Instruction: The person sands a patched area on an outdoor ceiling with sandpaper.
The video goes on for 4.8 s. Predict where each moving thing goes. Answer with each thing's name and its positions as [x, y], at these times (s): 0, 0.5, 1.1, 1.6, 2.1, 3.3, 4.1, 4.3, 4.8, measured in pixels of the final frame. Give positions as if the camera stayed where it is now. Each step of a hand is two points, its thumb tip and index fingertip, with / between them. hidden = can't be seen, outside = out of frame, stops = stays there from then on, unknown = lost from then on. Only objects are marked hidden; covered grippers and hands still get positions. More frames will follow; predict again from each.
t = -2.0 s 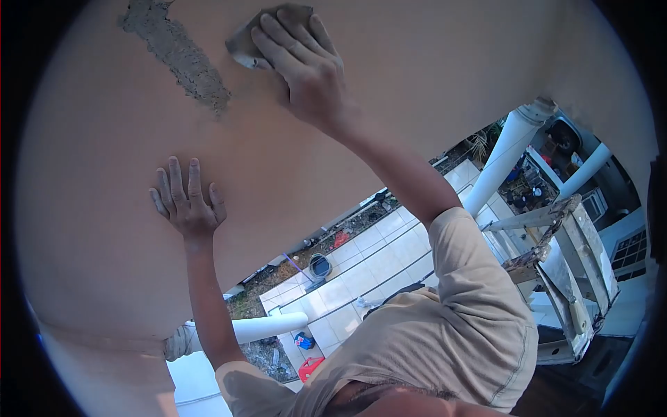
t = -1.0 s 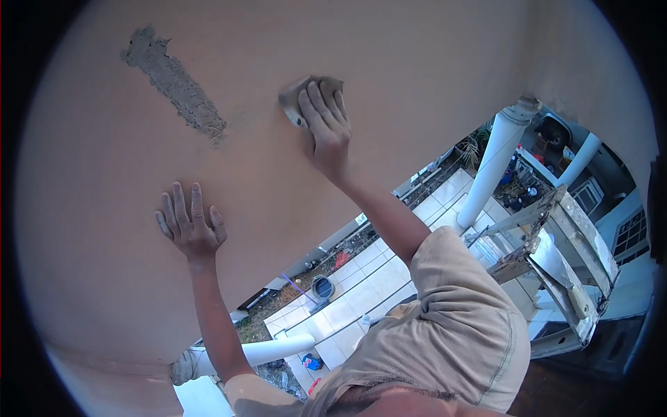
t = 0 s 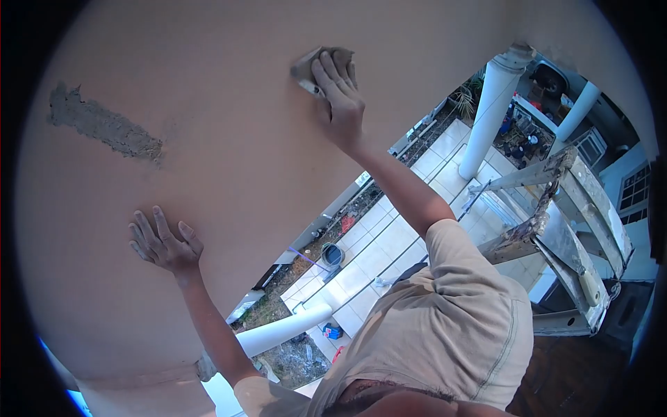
folded piece of sandpaper: [320, 70] [316, 16] [266, 120] [217, 10] [181, 68] [146, 88] [269, 66] [294, 51] [341, 17]
right hand: [323, 92]/[313, 71] [298, 68]/[293, 45] [276, 114]/[264, 97] [217, 69]/[196, 49] [198, 108]/[179, 90] [170, 136]/[150, 120] [273, 93]/[263, 74] [304, 64]/[296, 42] [329, 56]/[325, 34]

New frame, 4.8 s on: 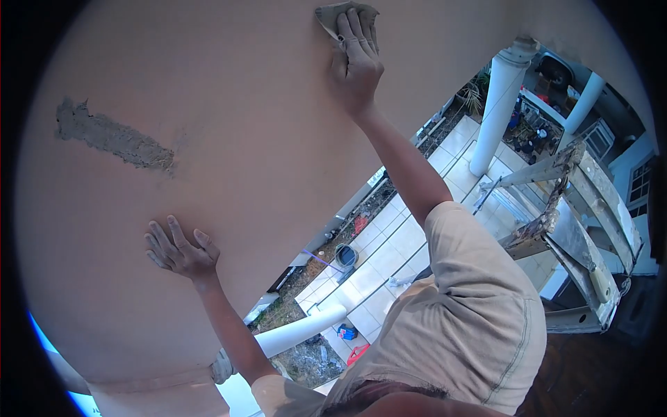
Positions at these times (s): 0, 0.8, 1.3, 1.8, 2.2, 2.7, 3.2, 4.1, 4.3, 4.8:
folded piece of sandpaper: [345, 21] outside [287, 136] [256, 129] [234, 128] [134, 70] [111, 37] [286, 151] [337, 9] [432, 167]
right hand: [335, 61]/[330, 39] [286, 33]/[285, 9] [296, 132]/[282, 119] [267, 126]/[249, 114] [244, 126]/[226, 112] [161, 102]/[148, 88] [136, 79]/[111, 68] [296, 139]/[280, 127] [318, 55]/[318, 27] [427, 182]/[425, 162]

